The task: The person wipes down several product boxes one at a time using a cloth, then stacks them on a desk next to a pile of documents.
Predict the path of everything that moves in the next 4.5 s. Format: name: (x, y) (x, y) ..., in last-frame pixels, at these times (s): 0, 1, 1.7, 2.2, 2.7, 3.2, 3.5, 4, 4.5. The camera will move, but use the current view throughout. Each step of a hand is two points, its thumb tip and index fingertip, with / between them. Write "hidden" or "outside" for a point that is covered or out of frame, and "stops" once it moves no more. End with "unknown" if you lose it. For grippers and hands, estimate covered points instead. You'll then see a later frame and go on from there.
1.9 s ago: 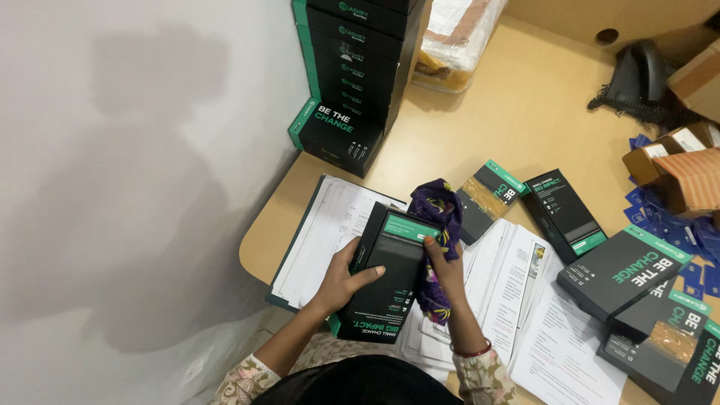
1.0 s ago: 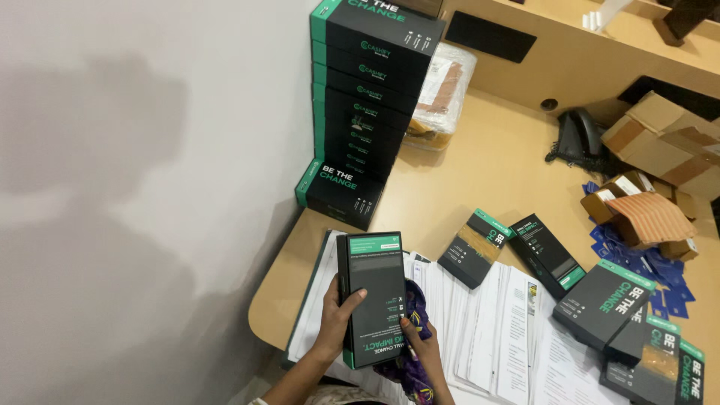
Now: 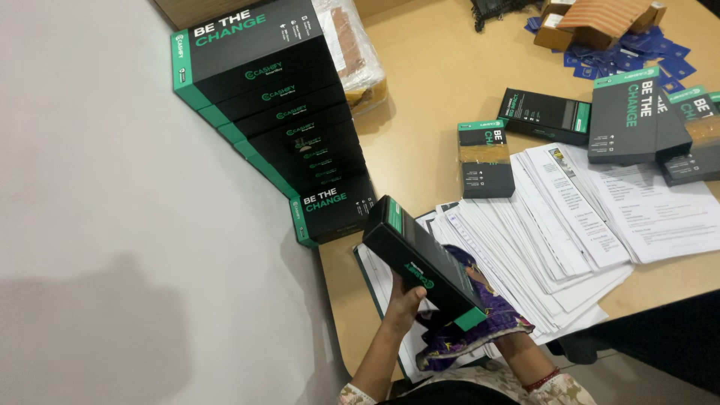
black and green product box: (423, 264) (437, 274) (427, 264) (428, 300) (422, 243) (411, 280) (409, 233) (415, 253) (412, 235)
purple floral cloth: (478, 328) (471, 272) (479, 278) (432, 245) (454, 297) (443, 265) (444, 277) (510, 257) (431, 276)
left hand: (427, 289)/(406, 249) (453, 306)/(415, 262) (400, 266)/(430, 260) (393, 267)/(426, 270) (399, 272)/(423, 265) (393, 265)/(418, 259) (400, 270)/(427, 264) (435, 279)/(387, 255) (423, 301)/(397, 279)
right hand: (471, 265)/(450, 265) (456, 267)/(444, 259) (471, 278)/(481, 269) (388, 241)/(389, 215) (417, 312)/(415, 277) (421, 271)/(421, 246) (427, 296)/(421, 270) (523, 227)/(523, 221) (408, 287)/(400, 258)

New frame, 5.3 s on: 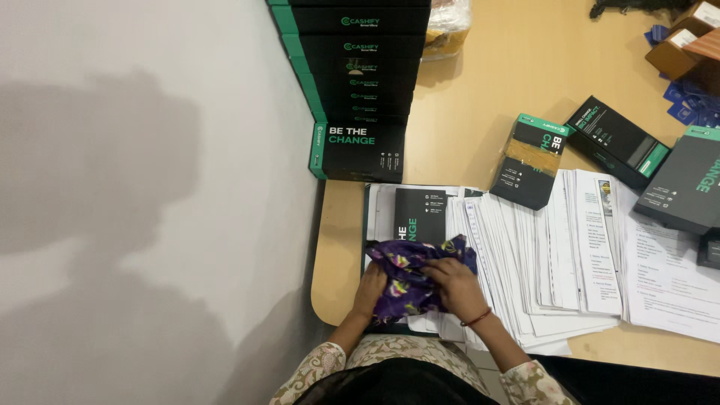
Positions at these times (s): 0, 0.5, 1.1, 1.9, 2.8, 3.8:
black and green product box: (421, 223) (423, 207) (420, 211) (410, 222) (406, 215) (413, 224)
purple floral cloth: (416, 276) (435, 259) (435, 260) (426, 231) (427, 251) (434, 255)
left hand: (395, 279)/(387, 253) (398, 279)/(386, 252) (402, 276)/(394, 247) (407, 290)/(406, 267) (414, 306)/(410, 275) (416, 307)/(413, 263)
right hand: (440, 281)/(422, 265) (393, 274)/(388, 241) (443, 281)/(431, 253) (390, 196)/(409, 176) (418, 228)/(416, 214) (431, 248)/(432, 216)

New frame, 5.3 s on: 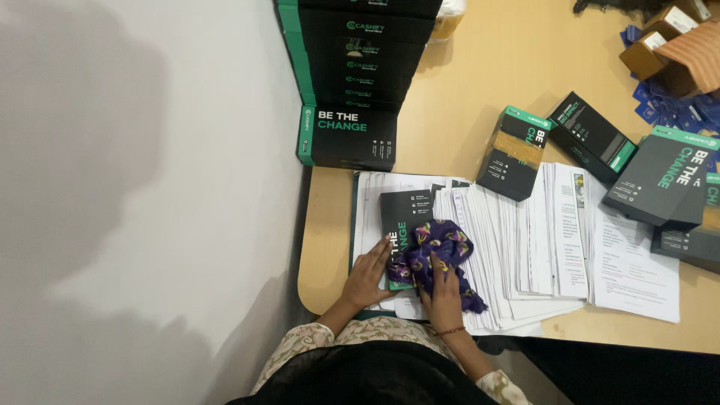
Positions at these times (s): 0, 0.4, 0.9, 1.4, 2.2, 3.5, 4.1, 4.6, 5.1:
black and green product box: (405, 228) (406, 237) (405, 229) (403, 220) (403, 231) (423, 252) (416, 245) (414, 242) (509, 352)
purple floral cloth: (436, 259) (439, 269) (493, 260) (429, 292) (420, 195) (412, 318) (456, 310) (526, 286) (508, 286)
left hand: (401, 295)/(390, 242) (400, 294)/(390, 242) (395, 283)/(377, 235) (392, 268)/(372, 231) (389, 272)/(375, 241) (405, 275)/(402, 249) (403, 276)/(416, 263) (426, 295)/(421, 265) (458, 348)/(482, 313)
right hand: (422, 285)/(437, 252) (435, 293)/(447, 269) (498, 272)/(503, 254) (447, 303)/(437, 281) (421, 201)/(431, 183) (428, 306)/(410, 295) (462, 319)/(468, 302) (535, 294)/(542, 292) (567, 360)/(582, 336)

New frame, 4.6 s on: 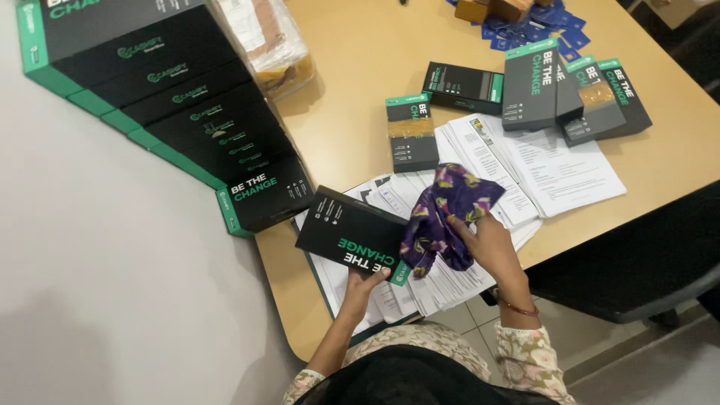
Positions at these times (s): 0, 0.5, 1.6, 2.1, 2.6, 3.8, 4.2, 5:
black and green product box: (354, 236) (461, 275) (384, 223) (282, 201) (267, 198) (265, 200) (255, 203) (255, 203)
purple floral cloth: (448, 216) (444, 235) stops
left hand: (386, 272)/(373, 251) (426, 297)/(434, 259) (364, 262)/(354, 251) (361, 263)/(350, 243) (364, 261)/(353, 240) (364, 262)/(353, 242) (358, 265)/(349, 246) (387, 247)/(381, 237)
right hand: (456, 218)/(465, 213) (508, 253)/(512, 229) (423, 230)/(427, 221) (314, 215)/(326, 176) (293, 210)/(308, 191) (303, 208)/(305, 182) (346, 194)/(350, 176) (523, 156)/(523, 155)

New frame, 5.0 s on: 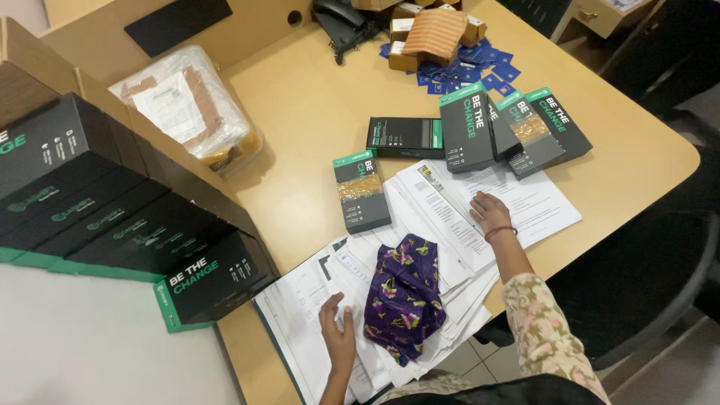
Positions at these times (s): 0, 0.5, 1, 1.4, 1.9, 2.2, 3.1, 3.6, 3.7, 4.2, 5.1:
purple floral cloth: (405, 296) (405, 296) (405, 296) (405, 296) (405, 296) (395, 308) (334, 311) (346, 343) (342, 309) (355, 349) (342, 339)
black and green product box: (467, 128) (477, 129) (475, 134) (479, 142) (341, 301) (301, 328) (354, 362) (334, 287) (356, 359) (343, 290) (342, 294)
left hand: (347, 308)/(341, 296) (353, 317)/(357, 308) (347, 327)/(352, 319) (344, 326)/(349, 318) (330, 312)/(345, 298) (296, 340)/(308, 329) (328, 336)/(333, 326) (332, 327)/(341, 317) (328, 327)/(335, 318) (326, 324)/(343, 319) (319, 328)/(338, 320)
right hand: (481, 191)/(482, 188) (480, 154)/(479, 164) (479, 154)/(487, 167) (491, 162)/(497, 172) (433, 309)/(424, 296) (388, 309)/(398, 276) (311, 303)/(312, 274) (328, 348)/(324, 312) (325, 308)/(327, 274) (344, 372)/(339, 333) (321, 371)/(310, 334)

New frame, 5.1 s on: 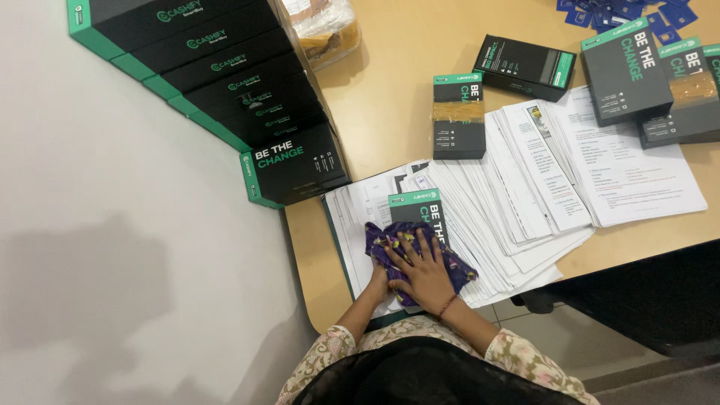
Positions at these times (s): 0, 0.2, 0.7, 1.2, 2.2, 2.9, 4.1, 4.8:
purple floral cloth: (416, 256) (408, 224) (428, 246) (461, 274) (418, 257) (423, 253) (425, 261) (419, 234)
black and green product box: (419, 218) (414, 272) (417, 231) (418, 242) (414, 213) (418, 208) (429, 219) (417, 203)
right hand: (393, 278)/(390, 244) (382, 237)/(381, 207) (412, 270)/(418, 233) (478, 281)/(469, 261) (389, 274)/(387, 247) (396, 261)/(400, 233) (401, 280)/(400, 252) (390, 244)/(393, 214)

